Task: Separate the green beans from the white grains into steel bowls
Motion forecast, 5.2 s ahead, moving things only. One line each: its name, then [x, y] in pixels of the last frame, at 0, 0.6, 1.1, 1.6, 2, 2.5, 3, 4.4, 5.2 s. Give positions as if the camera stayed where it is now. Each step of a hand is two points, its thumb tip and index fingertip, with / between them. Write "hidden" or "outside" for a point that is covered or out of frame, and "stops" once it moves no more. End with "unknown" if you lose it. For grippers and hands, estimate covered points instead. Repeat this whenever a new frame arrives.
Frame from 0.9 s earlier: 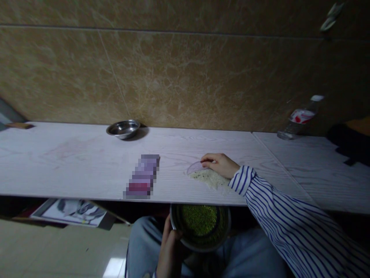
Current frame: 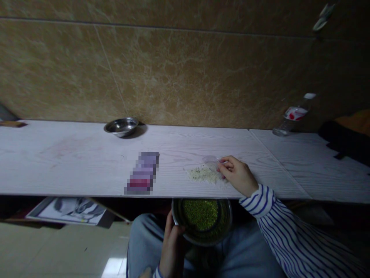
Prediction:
steel bowl of green beans: [202, 220] [203, 219] [201, 219] [197, 216] stops
clear plastic protractor: [213, 163] [205, 174] [213, 167] [206, 167] [204, 164] [196, 168] [199, 172] [203, 186] [199, 187]
pile of white grains mixed with green beans: [209, 174] [210, 172] [207, 172] [203, 173] [203, 173] [201, 174] [200, 174] [206, 171] [206, 171]
left hand: [183, 223]/[179, 205] [184, 221]/[179, 203] [183, 221]/[178, 203] [180, 218]/[176, 201] stops
right hand: [219, 165]/[218, 164] [211, 176]/[212, 176] [218, 168]/[219, 168] [212, 167]/[213, 168] [210, 164]/[211, 165] [203, 167]/[202, 168] [205, 170]/[203, 171] [212, 184]/[210, 186] [206, 186]/[205, 188]

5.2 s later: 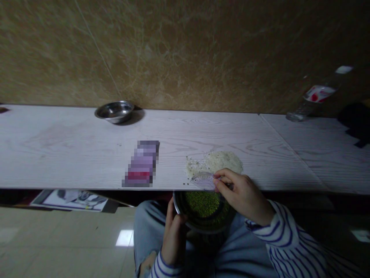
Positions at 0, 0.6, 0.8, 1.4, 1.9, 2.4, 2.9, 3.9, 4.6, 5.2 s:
clear plastic protractor: [206, 180] [213, 178] [209, 179] [209, 178] [206, 178] [203, 178] [214, 170] [199, 176] [198, 170] [204, 151]
right hand: [215, 179]/[213, 181] [221, 176]/[220, 177] [219, 178]/[217, 179] [218, 176]/[216, 177] [215, 176]/[213, 177] [213, 177]/[210, 177] [222, 170]/[220, 170] [208, 174]/[204, 173] [205, 168]/[202, 167] [212, 151]/[211, 151]

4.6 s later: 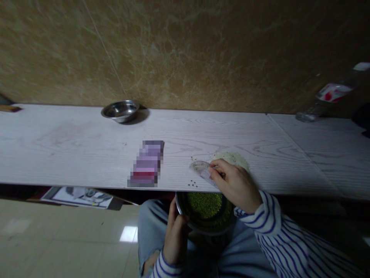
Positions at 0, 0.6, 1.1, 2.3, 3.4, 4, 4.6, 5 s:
clear plastic protractor: [203, 171] [210, 152] [189, 149] [209, 160] [207, 174] [208, 177] [211, 179] [211, 180]
right hand: [211, 169]/[208, 169] [219, 152]/[217, 152] [192, 144]/[190, 145] [216, 158]/[214, 159] [214, 169]/[212, 170] [216, 172]/[214, 173] [219, 174]/[217, 175] [217, 175]/[215, 176]

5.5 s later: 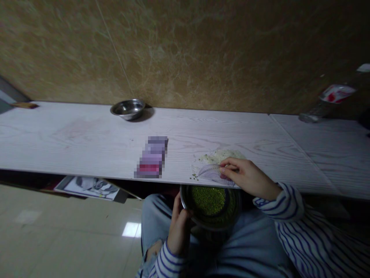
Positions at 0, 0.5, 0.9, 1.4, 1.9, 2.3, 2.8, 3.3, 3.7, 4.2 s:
steel bowl of green beans: [210, 206] [210, 206] [210, 206] [210, 206] [210, 206] [209, 206] [209, 205] [206, 206] [202, 206] [201, 209]
clear plastic protractor: [212, 174] [212, 174] [212, 173] [212, 172] [212, 169] [209, 171] [206, 171] [209, 162] [202, 173] [199, 180]
left hand: [190, 208]/[185, 189] [191, 207]/[185, 189] [190, 207]/[185, 189] [190, 207]/[184, 189] [190, 207]/[185, 189] [190, 208]/[186, 189] [190, 207]/[184, 189] [187, 208]/[181, 190] [183, 211]/[177, 190] [182, 216]/[176, 194]
right hand: [220, 170]/[218, 171] [219, 170]/[217, 171] [220, 169]/[217, 170] [220, 168]/[217, 168] [220, 167]/[217, 168] [217, 168]/[215, 168] [213, 167]/[211, 168] [216, 159]/[214, 160] [210, 168]/[208, 168] [208, 173]/[205, 175]

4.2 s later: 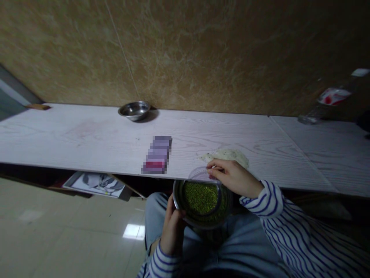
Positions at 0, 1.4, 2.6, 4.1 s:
steel bowl of green beans: [203, 203] [219, 205] [226, 203] [217, 201]
clear plastic protractor: [201, 175] [230, 152] [231, 149] [208, 143]
pile of white grains mixed with green beans: [225, 158] [233, 161] [229, 160] [222, 160]
left hand: [185, 209]/[180, 190] [201, 204]/[195, 190] [208, 203]/[202, 187] [197, 203]/[193, 187]
right hand: [210, 169]/[207, 171] [234, 153]/[236, 155] [238, 148]/[238, 150] [213, 141]/[213, 142]

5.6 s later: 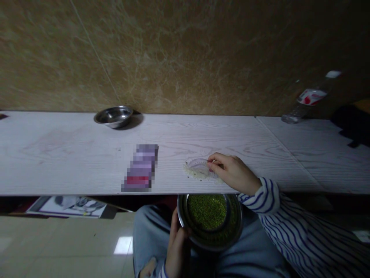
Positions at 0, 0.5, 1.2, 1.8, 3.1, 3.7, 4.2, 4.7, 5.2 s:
clear plastic protractor: [201, 166] [212, 168] [219, 178] [217, 183] [215, 187] [214, 184] [211, 185] [210, 186] [206, 185]
right hand: [208, 164]/[206, 166] [220, 166]/[218, 168] [228, 175]/[226, 177] [227, 181]/[226, 184] [227, 185]/[225, 187] [224, 182]/[222, 184] [221, 182]/[219, 184] [220, 183]/[218, 185] [217, 183]/[216, 184]

